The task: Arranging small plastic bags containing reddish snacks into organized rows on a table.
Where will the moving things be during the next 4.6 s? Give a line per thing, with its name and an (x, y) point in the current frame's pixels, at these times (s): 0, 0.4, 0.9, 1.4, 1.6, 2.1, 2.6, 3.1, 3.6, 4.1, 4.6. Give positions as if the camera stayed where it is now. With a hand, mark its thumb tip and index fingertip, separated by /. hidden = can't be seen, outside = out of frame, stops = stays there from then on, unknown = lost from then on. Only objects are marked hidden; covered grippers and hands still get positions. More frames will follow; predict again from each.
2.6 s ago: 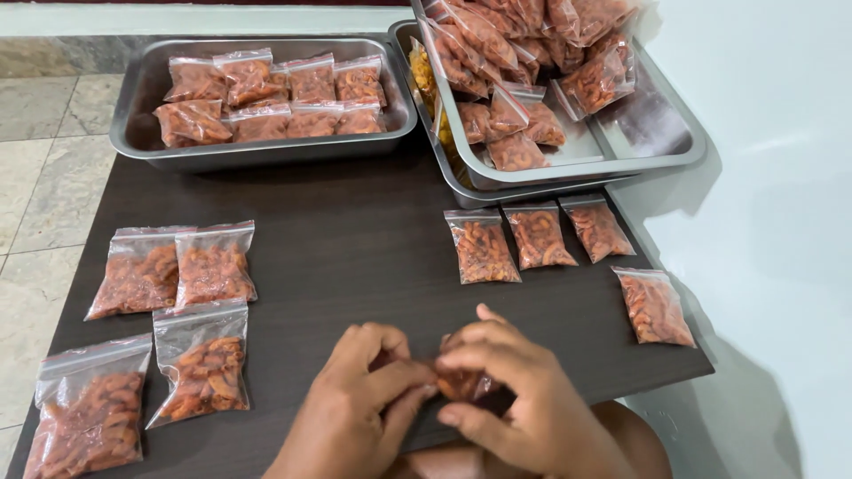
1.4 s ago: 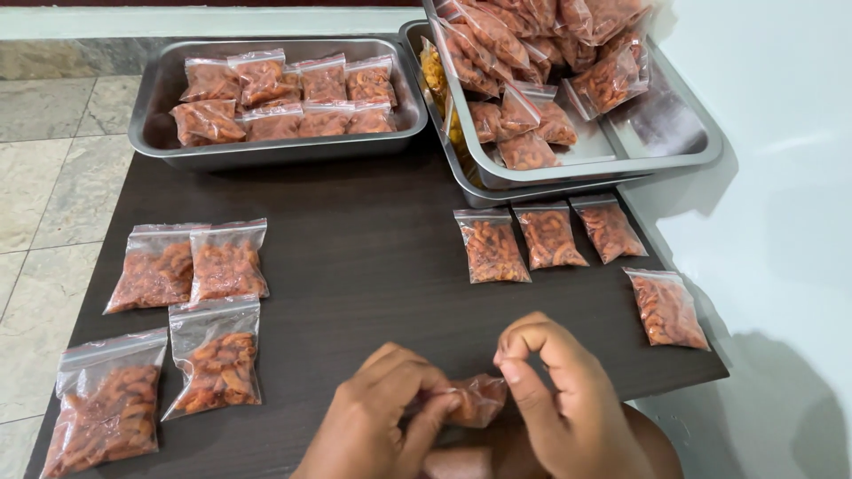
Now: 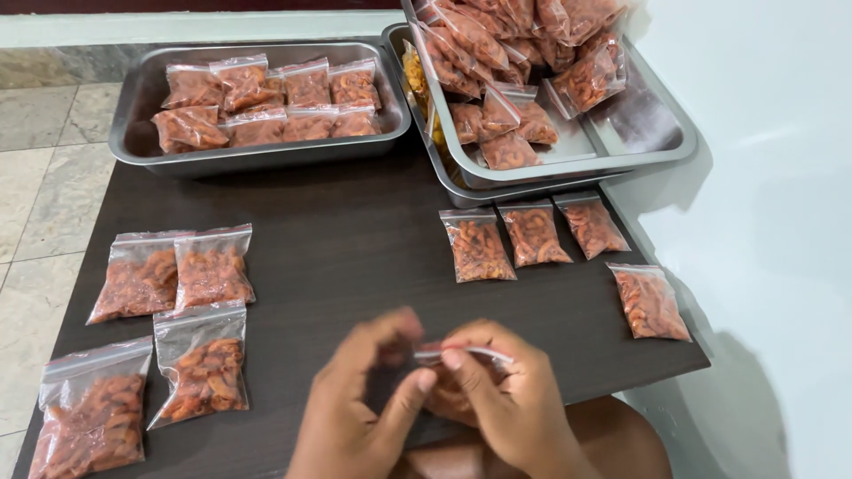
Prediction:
small zip bag of red snacks: (457, 383) (400, 369) (363, 309) (284, 264) stops
small zip bag of red snacks: (648, 302) (648, 302) (643, 301) (591, 311) (485, 357) (451, 416) (474, 382) (432, 392) (424, 419) (355, 370) (278, 356)
small zip bag of red snacks: (478, 246) (478, 246) (478, 246) (478, 246) (478, 246) (478, 246) (478, 246) (478, 246) (478, 246) (478, 246) (458, 295)
left hand: (423, 371)/(423, 342) (373, 346)/(360, 304) (388, 380)/(390, 337) (334, 356)/(306, 282) (415, 386)/(410, 305) (441, 392)/(444, 390) (444, 393)/(439, 396) (405, 371)/(416, 403) (425, 380)/(420, 395) (342, 363)/(322, 305) (340, 406)/(330, 360)
right hand: (447, 357)/(441, 358) (481, 336)/(471, 330) (657, 290)/(669, 276) (592, 334)/(585, 301) (497, 364)/(486, 339) (450, 388)/(454, 385) (502, 340)/(500, 355) (431, 395)/(439, 379) (437, 384)/(443, 388) (477, 321)/(470, 281) (461, 326)/(472, 292)

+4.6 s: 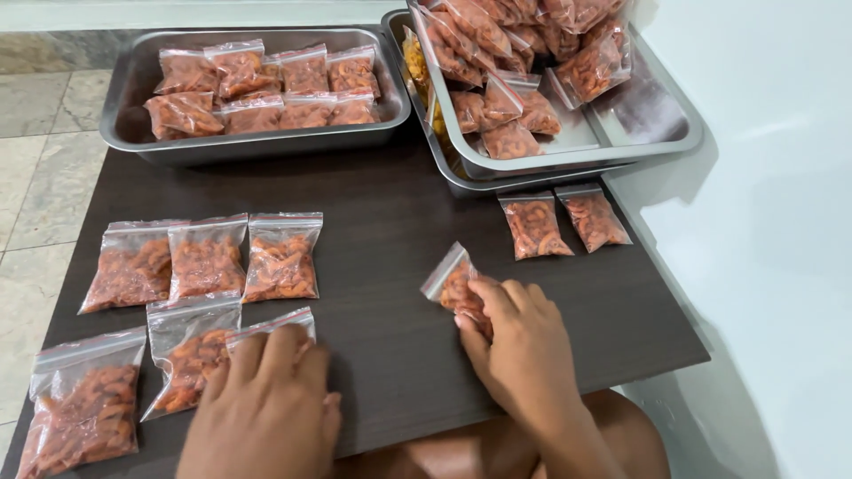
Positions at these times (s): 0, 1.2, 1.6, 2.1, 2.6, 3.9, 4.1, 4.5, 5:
small zip bag of red snacks: (277, 349) (282, 377) stops
small zip bag of red snacks: (459, 287) (443, 356) (451, 388) (404, 341) (368, 252) (367, 259) stops
small zip bag of red snacks: (534, 225) (534, 225) (534, 225) (534, 225) (540, 224) (484, 399) (495, 403) (471, 369) (487, 393)
left hand: (339, 399)/(329, 352) (441, 377)/(424, 389) (431, 370)/(418, 333) (423, 397)/(408, 324) (433, 340)/(389, 264) (484, 391)/(479, 385) (491, 399)/(483, 405) (454, 364)/(429, 408) (454, 361)/(446, 342)
right hand: (462, 319)/(473, 285) (487, 340)/(494, 338) (458, 373)/(452, 377) (521, 321)/(513, 305) (502, 298)/(534, 239) (489, 370)/(491, 382) (501, 383)/(511, 393) (497, 348)/(506, 335) (482, 361)/(478, 363)

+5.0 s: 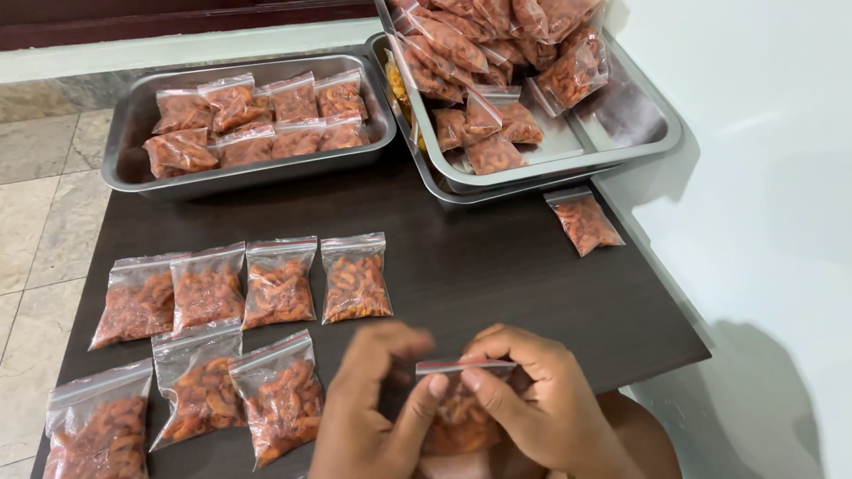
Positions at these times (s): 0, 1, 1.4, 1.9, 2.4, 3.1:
small zip bag of red snacks: (462, 406) (395, 369) (355, 367) stops
small zip bag of red snacks: (583, 221) (533, 277) (495, 393) (490, 428) (461, 386) (478, 427)
left hand: (436, 375)/(430, 356) (401, 360)/(378, 314) (461, 404)/(454, 386) (480, 410)/(484, 409) (468, 389)/(448, 444) (464, 398)/(452, 399)
right hand: (465, 373)/(463, 374) (546, 305)/(534, 281) (515, 386)/(500, 379) (494, 397)/(496, 402) (515, 414)/(496, 369) (503, 391)/(507, 403)

